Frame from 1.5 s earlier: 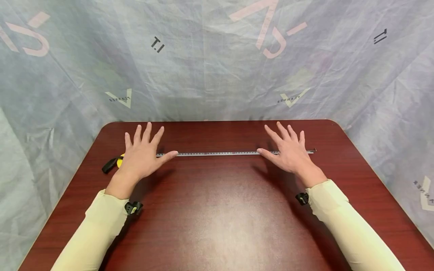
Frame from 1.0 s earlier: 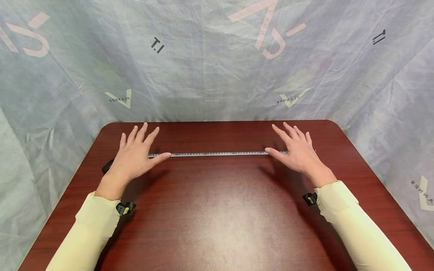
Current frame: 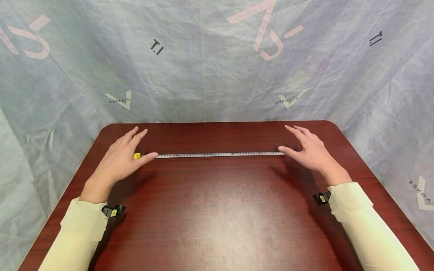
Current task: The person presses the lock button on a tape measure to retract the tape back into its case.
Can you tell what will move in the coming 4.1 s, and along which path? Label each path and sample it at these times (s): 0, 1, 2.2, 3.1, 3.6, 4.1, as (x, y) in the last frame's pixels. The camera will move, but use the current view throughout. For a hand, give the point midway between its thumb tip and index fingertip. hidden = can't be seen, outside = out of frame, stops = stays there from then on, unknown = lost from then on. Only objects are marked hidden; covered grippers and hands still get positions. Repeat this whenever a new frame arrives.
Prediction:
left hand: (151, 142) (143, 145) (137, 154) (138, 157) stops
right hand: (284, 138) (296, 138) (306, 143) (308, 149) stops

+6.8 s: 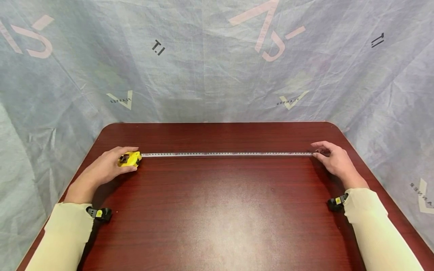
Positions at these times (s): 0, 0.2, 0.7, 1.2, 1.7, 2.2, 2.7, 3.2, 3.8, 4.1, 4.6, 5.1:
yellow tape measure: (130, 160) (130, 159) (128, 157) (127, 155) (124, 154) stops
left hand: (136, 159) (135, 159) (134, 158) (134, 156) (132, 154) (130, 152) (129, 153) (131, 155) (130, 158) stops
right hand: (315, 150) (316, 148) (318, 148) (321, 147) (322, 145) (325, 142) stops

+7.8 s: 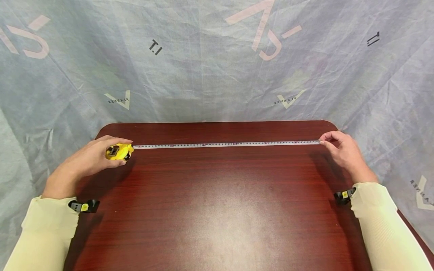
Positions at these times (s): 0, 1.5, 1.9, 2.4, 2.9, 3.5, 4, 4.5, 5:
right hand: (322, 142) (319, 144) (316, 145) (312, 147) (309, 148) (306, 145) (303, 144) (301, 144) (298, 146)

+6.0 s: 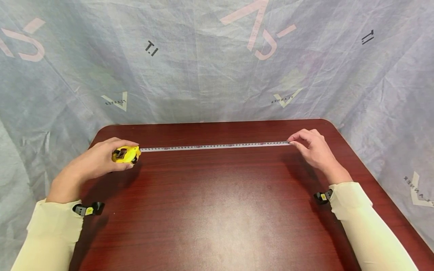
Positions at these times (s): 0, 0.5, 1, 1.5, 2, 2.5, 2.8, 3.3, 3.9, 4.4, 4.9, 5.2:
yellow tape measure: (127, 154) (129, 155) (131, 154) (132, 154) (134, 154) (136, 155) (137, 155) (139, 154) (141, 154) (143, 154) stops
left hand: (134, 156) (137, 156) (139, 156) (139, 156) (141, 156) (143, 156) (144, 156) (146, 156) (148, 156) (151, 156) stops
right hand: (291, 143) (289, 143) (287, 144) (285, 145) (284, 144) (281, 144) (282, 144) (280, 144) (278, 145) (277, 145) stops

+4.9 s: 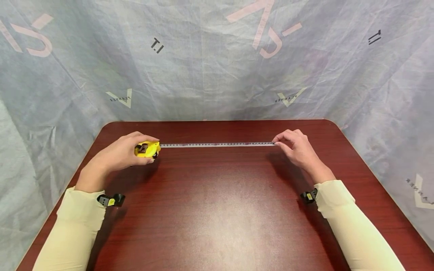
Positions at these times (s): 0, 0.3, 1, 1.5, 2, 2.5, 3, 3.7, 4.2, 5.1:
yellow tape measure: (148, 150) (149, 149) (150, 149) (151, 149) (152, 149) (153, 149) (155, 149) (157, 150) (158, 150) (161, 151)
left hand: (155, 152) (155, 151) (157, 152) (158, 151) (158, 152) (160, 151) (162, 152) (164, 152) (165, 152) (168, 153)
right hand: (276, 144) (276, 144) (274, 144) (272, 144) (271, 144) (269, 143) (267, 144) (264, 144) (263, 144) (259, 145)

